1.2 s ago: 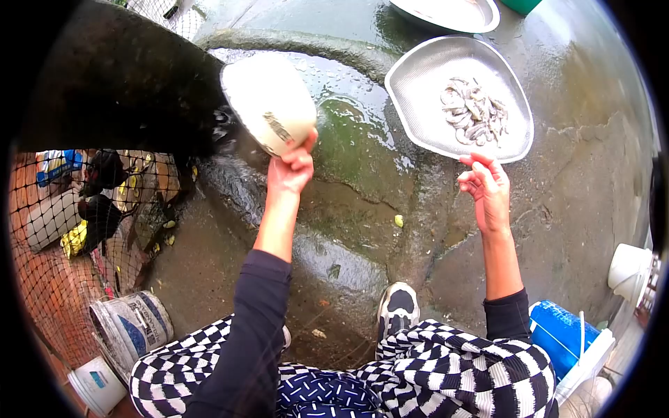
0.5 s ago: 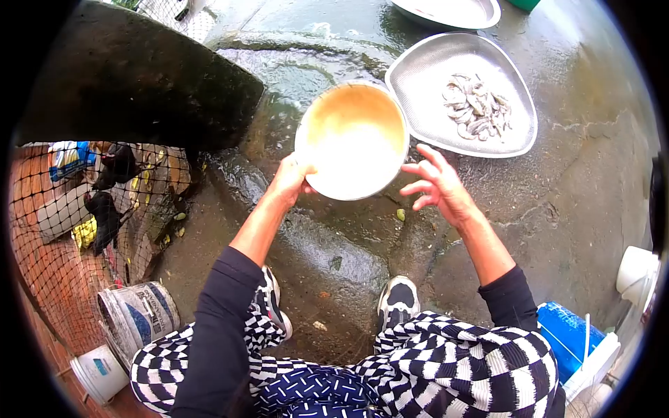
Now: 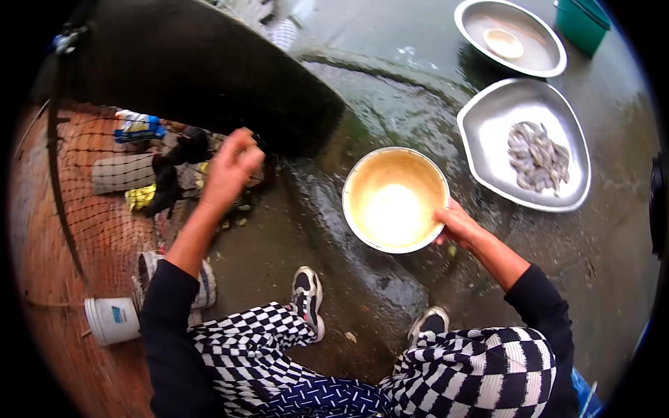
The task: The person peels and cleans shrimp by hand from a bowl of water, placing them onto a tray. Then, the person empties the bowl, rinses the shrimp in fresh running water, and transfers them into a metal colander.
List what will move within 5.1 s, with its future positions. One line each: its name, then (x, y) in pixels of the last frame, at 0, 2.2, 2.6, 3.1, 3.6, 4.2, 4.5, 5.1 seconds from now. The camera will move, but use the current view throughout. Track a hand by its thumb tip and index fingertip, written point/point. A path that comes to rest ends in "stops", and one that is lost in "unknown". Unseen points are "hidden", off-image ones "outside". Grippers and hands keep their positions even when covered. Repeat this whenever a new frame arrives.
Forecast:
cream enamel bowl: (396, 200) (367, 167) stops
metal mesh colander: (525, 144) (525, 144) (495, 136) (437, 104) (418, 95) (403, 112) (341, 169) (381, 183)
pile of peeled shrimp: (537, 157) (537, 157) (515, 149) (419, 123) (358, 165) hidden hidden hidden
right hand: (434, 217)/(426, 202) (533, 195)/(531, 192) (514, 198)/(507, 201) (442, 171)/(440, 163) (434, 167)/(449, 144) (422, 173)/(423, 162) (372, 215)/(371, 205) (419, 229)/(415, 217)

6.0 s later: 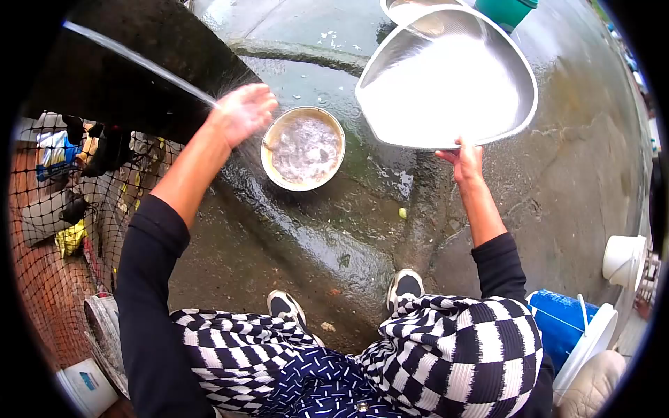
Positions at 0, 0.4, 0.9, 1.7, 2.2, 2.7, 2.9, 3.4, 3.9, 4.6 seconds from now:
metal mesh colander: (447, 79) (458, 119) stops
left hand: (256, 86)/(265, 88) (287, 136)/(285, 140) (293, 138)/(297, 140) (304, 145)/(307, 144) (169, 171)/(173, 157) (151, 197)/(152, 178) (76, 141)/(79, 128) unknown
right hand: (459, 135)/(455, 133) (457, 153)/(449, 156) (297, 114)/(302, 128) (308, 130)/(297, 137) (312, 136)/(299, 141) (415, 145)/(398, 138) (405, 129)/(392, 127) (407, 157)/(396, 155) (407, 162)/(398, 163) (413, 184)/(406, 186)

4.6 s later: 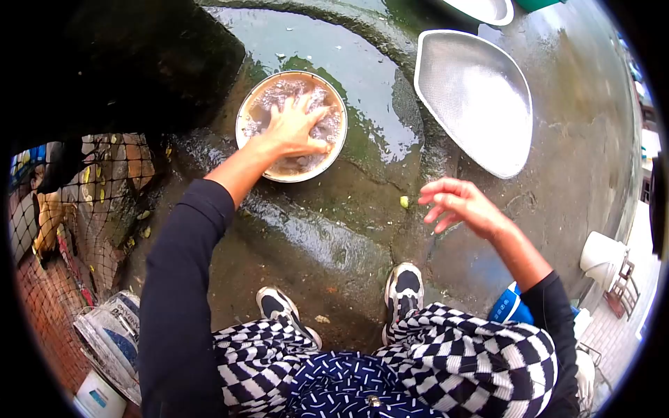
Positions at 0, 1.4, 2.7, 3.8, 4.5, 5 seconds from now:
metal mesh colander: (474, 101) (474, 101) (455, 88) (459, 99) (460, 122) (428, 126)
pile of peeled shrimp: (296, 123) (298, 128) (301, 127) (281, 118) stops
handful of peeled shrimp: hidden hidden hidden (283, 115) (426, 121) (402, 115)
left hand: (325, 149)/(324, 110) (293, 165)/(297, 106) (281, 127)/(282, 92) (295, 122)/(296, 118) (421, 79)/(408, 45) (326, 144)/(322, 113)
right hand: (438, 196)/(424, 192) (382, 100)/(375, 99) (485, 154)/(481, 151) (492, 165)/(485, 163) (490, 194)/(483, 187) (475, 197)/(466, 190)

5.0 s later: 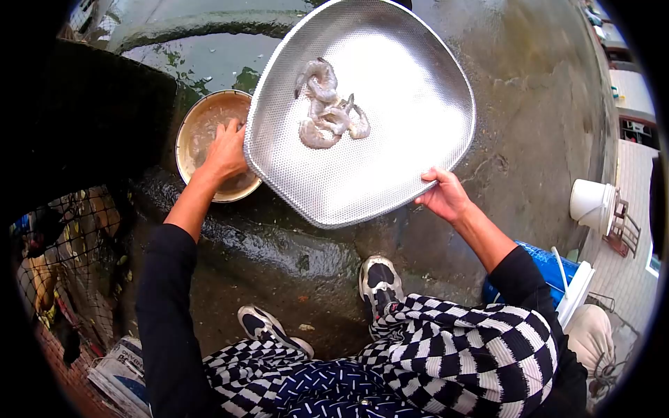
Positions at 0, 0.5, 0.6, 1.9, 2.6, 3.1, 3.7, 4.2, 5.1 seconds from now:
metal mesh colander: (360, 111) (357, 117) (359, 118) (358, 132) (361, 131) (352, 137) (352, 138) (358, 140) (359, 137)
pile of peeled shrimp: (212, 141) (212, 141) (212, 141) (212, 141) (212, 141) (212, 141) (212, 141) (226, 140) (250, 139)
handful of peeled shrimp: (328, 107) (323, 116) (324, 117) (319, 138) (324, 135) (313, 146) (318, 136) (320, 135) (324, 137)
handful of peeled shrimp: hidden hidden hidden hidden (221, 148) (329, 139) (353, 130) stops
handful of peeled shrimp: hidden hidden hidden hidden hidden hidden (249, 151) (227, 130) (367, 137)
left hand: (260, 155)/(252, 126) (244, 151)/(245, 138) (237, 150)/(238, 135) (247, 137)/(244, 102) (234, 154)/(234, 142) (296, 131)/(283, 84) (251, 163)/(248, 141) (241, 142)/(244, 138) (258, 142)/(248, 124)
right hand: (426, 174)/(415, 168) (424, 176)/(410, 171) (423, 177)/(409, 173) (427, 184)/(420, 186) (432, 185)/(427, 188) (423, 188)/(417, 191) stops

